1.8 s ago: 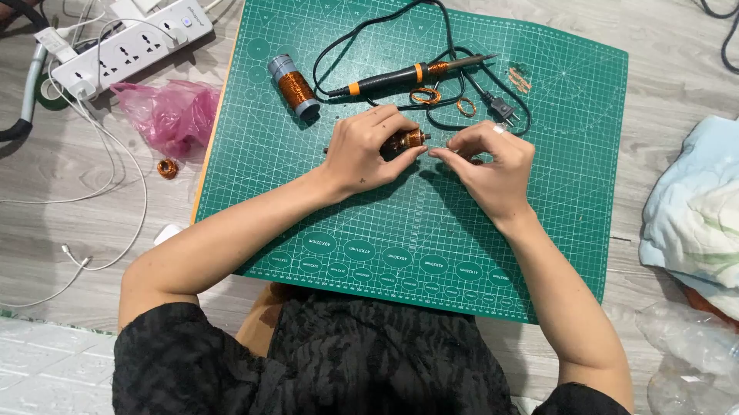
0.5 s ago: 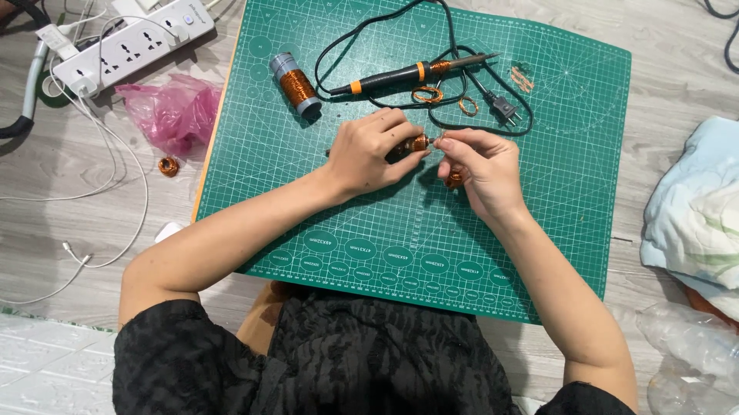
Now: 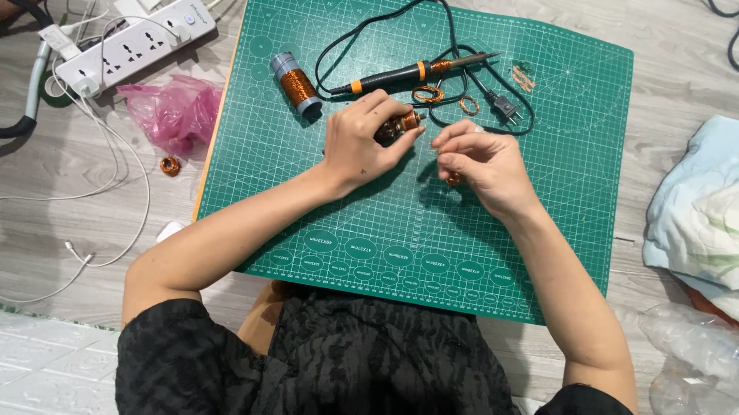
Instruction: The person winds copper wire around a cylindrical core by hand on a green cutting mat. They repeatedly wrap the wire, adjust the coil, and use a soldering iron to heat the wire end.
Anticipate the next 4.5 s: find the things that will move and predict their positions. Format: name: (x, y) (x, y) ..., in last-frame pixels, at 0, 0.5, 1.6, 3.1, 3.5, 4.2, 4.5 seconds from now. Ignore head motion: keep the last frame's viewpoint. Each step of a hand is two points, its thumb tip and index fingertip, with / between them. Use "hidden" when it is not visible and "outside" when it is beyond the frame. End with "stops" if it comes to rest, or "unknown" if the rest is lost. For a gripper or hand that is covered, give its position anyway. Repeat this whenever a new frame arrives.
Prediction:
dark-handled cylindrical core with copper winding: (395, 127) (389, 116) (414, 160) (396, 129) (401, 138) (422, 251) (418, 233)
small copper wire bobbin: (454, 178) hidden (476, 157) (473, 172) (483, 167) (486, 166) (500, 162)
left hand: (418, 126)/(409, 113) (417, 115)/(406, 101) (437, 165)/(433, 148) (424, 128)/(415, 113) (430, 142)/(423, 127) (442, 260)/(443, 247) (435, 241)/(435, 225)
right hand: (441, 157)/(440, 149) (441, 164)/(443, 155) (445, 142)/(446, 136) (493, 118)/(501, 99) (480, 117)/(501, 102) (480, 118)/(471, 112) (498, 110)/(489, 101)

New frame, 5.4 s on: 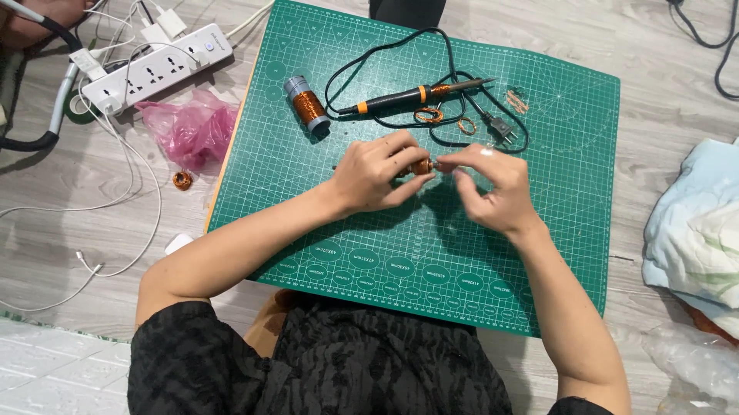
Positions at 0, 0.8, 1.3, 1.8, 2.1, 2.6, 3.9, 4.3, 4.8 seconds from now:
dark-handled cylindrical core with copper winding: (410, 168) (409, 157) (410, 162) (413, 165) (413, 175) (421, 192) (406, 159) (413, 170) (414, 175)
left hand: (429, 172)/(425, 157) (425, 162)/(421, 146) (421, 168)/(419, 151) (418, 169)/(422, 154) (422, 177)/(436, 149) (430, 198)/(440, 173) (426, 157)/(420, 145) (418, 180)/(426, 160) (412, 179)/(429, 167)
right hand: (461, 168)/(438, 161) (439, 160)/(436, 162) (432, 167)/(433, 172) (438, 165)/(434, 172) (447, 162)/(437, 163) (438, 173)/(439, 170) (433, 166)/(435, 172) stops

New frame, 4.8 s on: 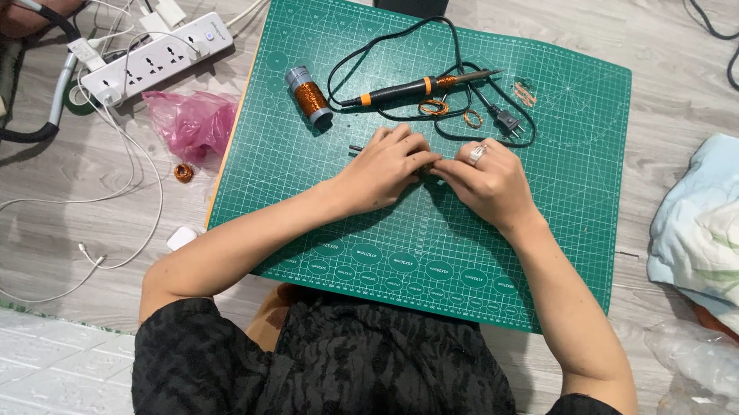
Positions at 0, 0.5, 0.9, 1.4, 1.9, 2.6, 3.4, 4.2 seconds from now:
dark-handled cylindrical core with copper winding: (418, 169) (411, 160) (411, 164) (420, 167) (421, 143) (418, 135) (422, 170) (427, 177)
left hand: (416, 174)/(434, 161) (420, 168)/(428, 148) (420, 174)/(413, 155) (427, 178)/(422, 152) (429, 154)/(424, 127) (425, 145)/(429, 118) (435, 181)/(438, 162) (435, 185)/(443, 163)
right hand: (438, 159)/(444, 165) (434, 163)/(440, 165) (430, 163)/(437, 169) (443, 158)/(441, 160) (446, 160)/(443, 173) (447, 158)/(445, 162) (460, 146)/(452, 143) (451, 159)/(439, 153)

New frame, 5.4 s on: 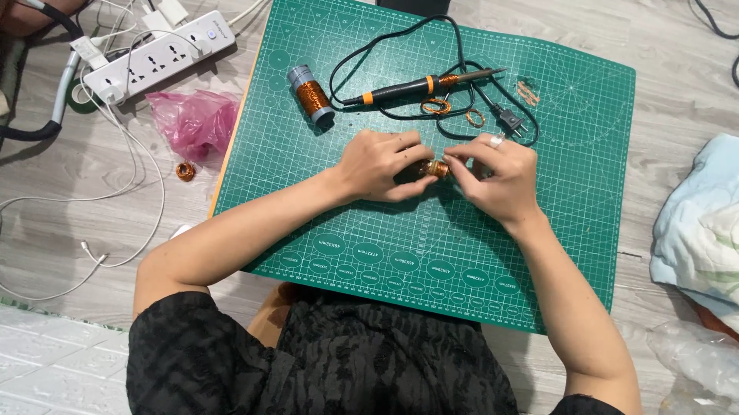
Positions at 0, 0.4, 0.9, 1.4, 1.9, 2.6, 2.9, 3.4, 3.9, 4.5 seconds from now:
dark-handled cylindrical core with copper winding: (420, 169) (423, 163) (420, 152) (420, 168) (417, 174) (416, 178) (418, 176) (415, 160) (420, 157) (406, 144)
left hand: (432, 178)/(431, 156) (432, 171)/(442, 145) (431, 157)/(436, 138) (433, 174)/(434, 154) (433, 184)/(434, 164) (430, 188)/(428, 169) (432, 188)/(430, 169) (432, 162)/(441, 135) (423, 137)/(439, 151) (413, 109)/(426, 126)
right hand: (451, 154)/(448, 155) (447, 164)/(441, 164) (449, 153)/(446, 160) (446, 147)/(448, 152) (445, 150)/(444, 155) (447, 152)/(441, 159) (446, 154)/(439, 161) (442, 166)/(433, 151) (440, 172)/(434, 160) (443, 161)/(447, 129)

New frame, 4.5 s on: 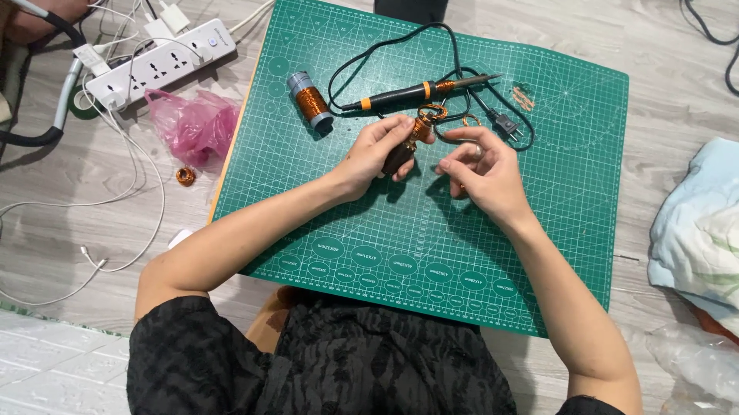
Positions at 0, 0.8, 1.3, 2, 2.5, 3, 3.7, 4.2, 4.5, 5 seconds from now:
dark-handled cylindrical core with copper winding: (405, 149) (378, 115) (369, 110) (363, 107) (392, 140) (407, 152) (401, 146) (405, 154) (405, 174) (402, 152)
left hand: (412, 114)/(425, 131) (383, 77)/(393, 106) (374, 76)/(384, 100) (370, 69)/(367, 102) (401, 121)/(408, 135) (411, 138)/(418, 154) (424, 143)/(423, 130) (417, 160)/(413, 152) (410, 181)/(413, 167) (429, 158)/(428, 138)
right hand: (442, 165)/(446, 134) (472, 151)/(440, 142) (486, 146)/(455, 145) (496, 142)/(470, 139) (472, 154)/(457, 129) (436, 163)/(426, 151) (435, 160)/(426, 154) (438, 162)/(431, 161) (439, 166)/(428, 167) (429, 164)/(428, 169)

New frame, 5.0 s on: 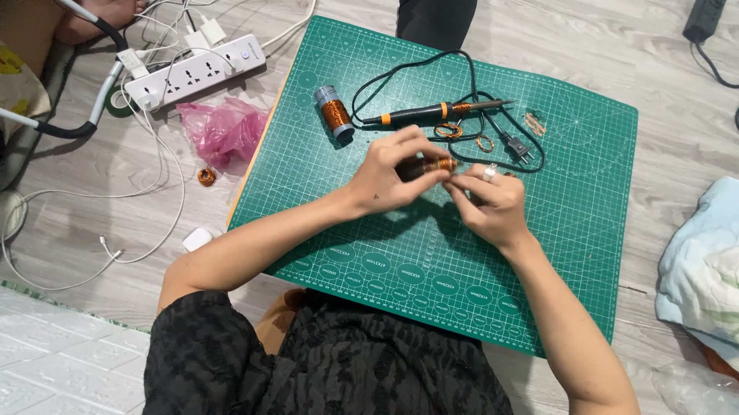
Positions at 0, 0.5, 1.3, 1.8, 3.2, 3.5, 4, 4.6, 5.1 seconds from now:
dark-handled cylindrical core with copper winding: (423, 168) (424, 185) (423, 170) (415, 156) (424, 168) (434, 195) (431, 176) (434, 185) (429, 160)
left hand: (448, 175)/(448, 157) (436, 194)/(436, 183) (438, 179)/(437, 163) (428, 146)/(431, 141) (435, 179)/(436, 166) (439, 203)/(445, 188) (440, 196)/(444, 171) (448, 202)/(454, 183) (444, 179)/(441, 153)
right hand: (447, 181)/(446, 186) (459, 175)/(460, 185) (455, 177)/(454, 183) (458, 180)/(460, 186) (455, 180)/(452, 186) (468, 171)/(464, 178) (457, 181)/(457, 190) (462, 183)/(447, 182) (452, 181)/(445, 183)

